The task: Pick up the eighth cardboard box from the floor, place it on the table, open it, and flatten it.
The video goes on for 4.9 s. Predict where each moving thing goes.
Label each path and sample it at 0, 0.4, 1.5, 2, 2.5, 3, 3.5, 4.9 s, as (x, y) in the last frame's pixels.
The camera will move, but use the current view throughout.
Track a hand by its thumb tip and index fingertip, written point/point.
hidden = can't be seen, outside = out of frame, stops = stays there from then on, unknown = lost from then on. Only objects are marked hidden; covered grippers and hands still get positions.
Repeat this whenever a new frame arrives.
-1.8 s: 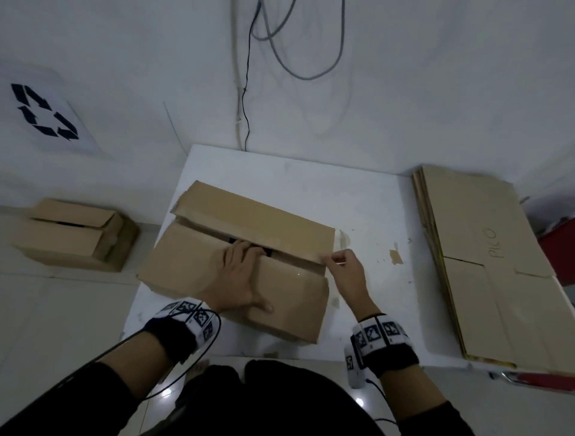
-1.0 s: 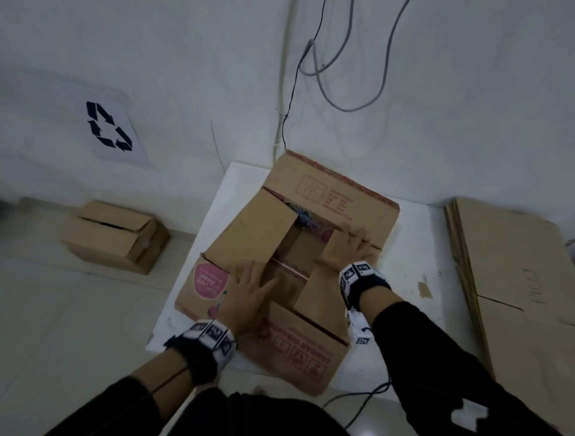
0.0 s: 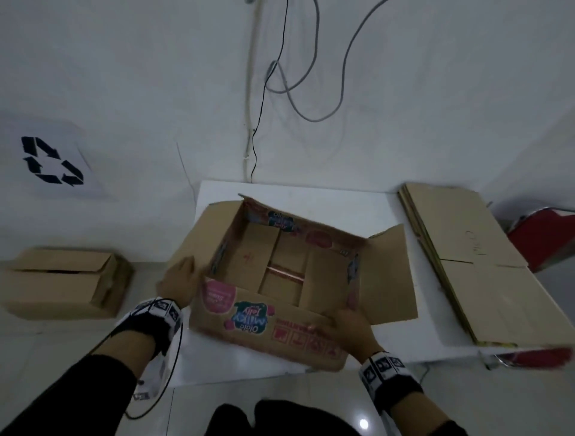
cardboard box with pink print inside: (286, 280) (282, 250) (305, 251) (317, 246) (299, 265) (284, 288) (281, 289) (280, 270)
left hand: (206, 267)/(195, 268) (210, 238)/(203, 254) (291, 223)/(290, 218) (308, 230)/(310, 241) (273, 251)/(269, 261) (265, 322)/(253, 303) (280, 357)/(273, 328) (274, 228)/(268, 214)
right hand: (306, 324)/(318, 328) (297, 252)/(304, 273) (329, 261)/(329, 236) (331, 231)/(330, 240) (314, 249)/(327, 263) (323, 325)/(334, 308) (291, 357)/(298, 330) (286, 229)/(293, 216)

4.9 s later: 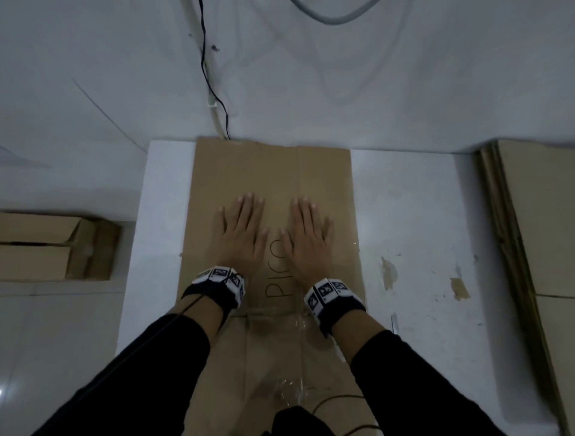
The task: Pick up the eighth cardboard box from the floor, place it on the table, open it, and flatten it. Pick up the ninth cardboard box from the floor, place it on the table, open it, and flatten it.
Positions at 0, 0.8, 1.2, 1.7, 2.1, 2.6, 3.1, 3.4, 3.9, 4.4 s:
cardboard box with pink print inside: (271, 301) (273, 307) (272, 310) (272, 317) (324, 332) (574, 355) outside outside outside outside
left hand: (265, 231)/(257, 203) (266, 194)/(254, 166) (221, 278)/(191, 263) (211, 285)/(187, 281) (241, 297)/(237, 269) (473, 297)/(467, 266) outside/(573, 267) outside/(521, 268) unknown
right hand: (285, 231)/(298, 205) (281, 204)/(303, 161) (333, 287)/(363, 279) (341, 289)/(371, 292) (429, 320)/(448, 326) outside outside outside unknown

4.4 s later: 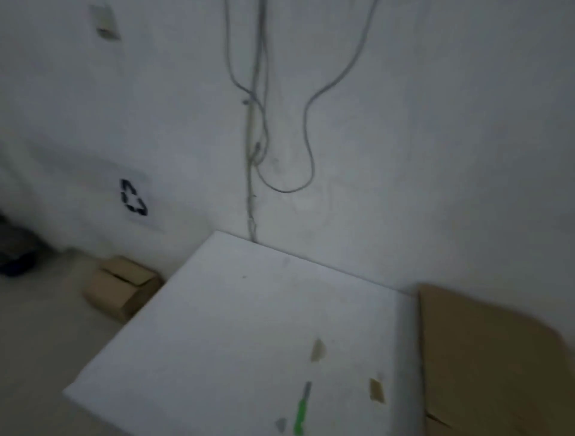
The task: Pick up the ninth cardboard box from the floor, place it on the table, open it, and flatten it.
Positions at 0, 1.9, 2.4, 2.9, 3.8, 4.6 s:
cardboard box with green-edged flaps: (119, 284) (119, 284) (123, 284) (110, 283) (118, 259) (183, 315)

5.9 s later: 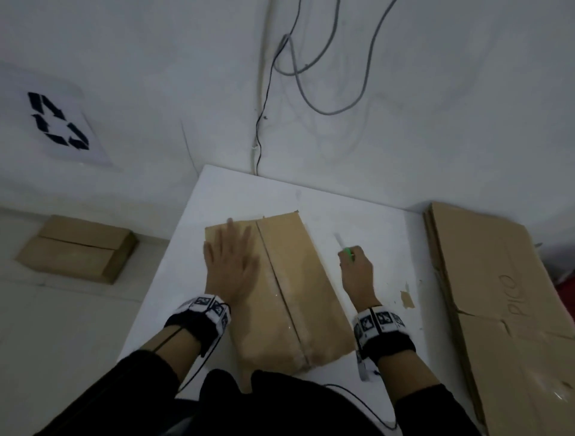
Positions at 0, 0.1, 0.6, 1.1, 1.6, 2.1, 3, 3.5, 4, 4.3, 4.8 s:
cardboard box with green-edged flaps: (279, 292) (268, 290) (242, 279) (244, 280) (266, 301) (264, 304) (266, 328) (279, 317) (282, 325) (275, 329) (266, 333)
green-handled knife: (347, 251) (319, 244) (264, 232) (261, 239) (281, 303) (307, 365) (333, 351) (342, 339) (342, 370) (333, 378) (309, 395)
left hand: (254, 256)/(246, 227) (258, 260)/(252, 234) (258, 261)/(252, 239) (257, 260)/(252, 241) (258, 263)/(252, 241) (257, 263)/(251, 239) (296, 358)/(295, 335) (293, 373)/(303, 326) (297, 373)/(308, 336) (297, 374)/(309, 335) (301, 378)/(304, 337)
right hand: (344, 253)/(343, 264) (316, 242)/(316, 254) (258, 230)/(264, 236) (262, 238)/(265, 243) (287, 306)/(288, 314) (322, 383)/(314, 376) (332, 343)/(327, 335) (339, 330)/(335, 330) (341, 362)/(336, 355) (323, 364)/(324, 374) (311, 387)/(311, 395)

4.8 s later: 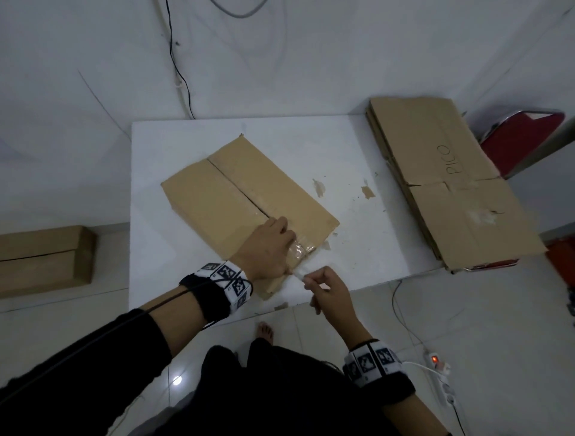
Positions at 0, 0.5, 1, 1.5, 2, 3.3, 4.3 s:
cardboard box with green-edged flaps: (249, 212) (249, 210) (250, 209) (251, 208) (250, 203) (219, 228) (220, 227)
green-handled knife: (307, 282) (328, 265) (322, 267) (339, 260) (339, 207) (311, 223) (319, 249)
left hand: (296, 272)/(290, 243) (300, 259)/(293, 243) (293, 259)/(294, 236) (290, 261)/(294, 233) (274, 200)/(251, 201) (287, 264)/(282, 229) (289, 262)/(281, 230)
right hand: (307, 277)/(309, 282) (325, 267)/(329, 265) (313, 265)/(320, 273) (333, 257)/(333, 263) (336, 209)/(337, 212) (307, 224)/(305, 226) (320, 251)/(320, 252)

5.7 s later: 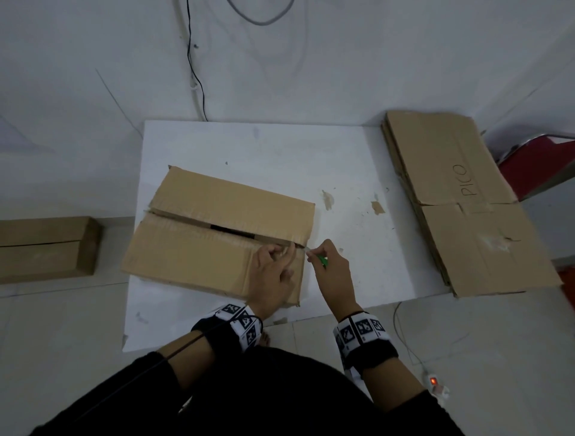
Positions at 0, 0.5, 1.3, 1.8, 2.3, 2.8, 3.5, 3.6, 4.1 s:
cardboard box with green-edged flaps: (225, 236) (226, 234) (226, 233) (238, 219) (236, 231) (238, 234) (219, 205) (218, 215) (211, 220)
green-handled knife: (319, 258) (322, 256) (330, 239) (330, 251) hidden hidden hidden hidden hidden
left hand: (287, 271)/(293, 245) (288, 269)/(293, 238) (292, 262)/(262, 229) (274, 260)/(254, 234) (233, 276)/(233, 223) (126, 211)/(127, 186) (114, 202)/(105, 206) (137, 199)/(157, 215) (124, 205)/(151, 213)
right hand: (311, 253)/(318, 261) (314, 250)/(318, 260) (329, 243)/(326, 242) (332, 173)/(318, 181) (258, 211)/(286, 169) (340, 226)/(348, 190) (238, 228)/(255, 234) (239, 217)/(251, 224) (255, 208)/(263, 209)

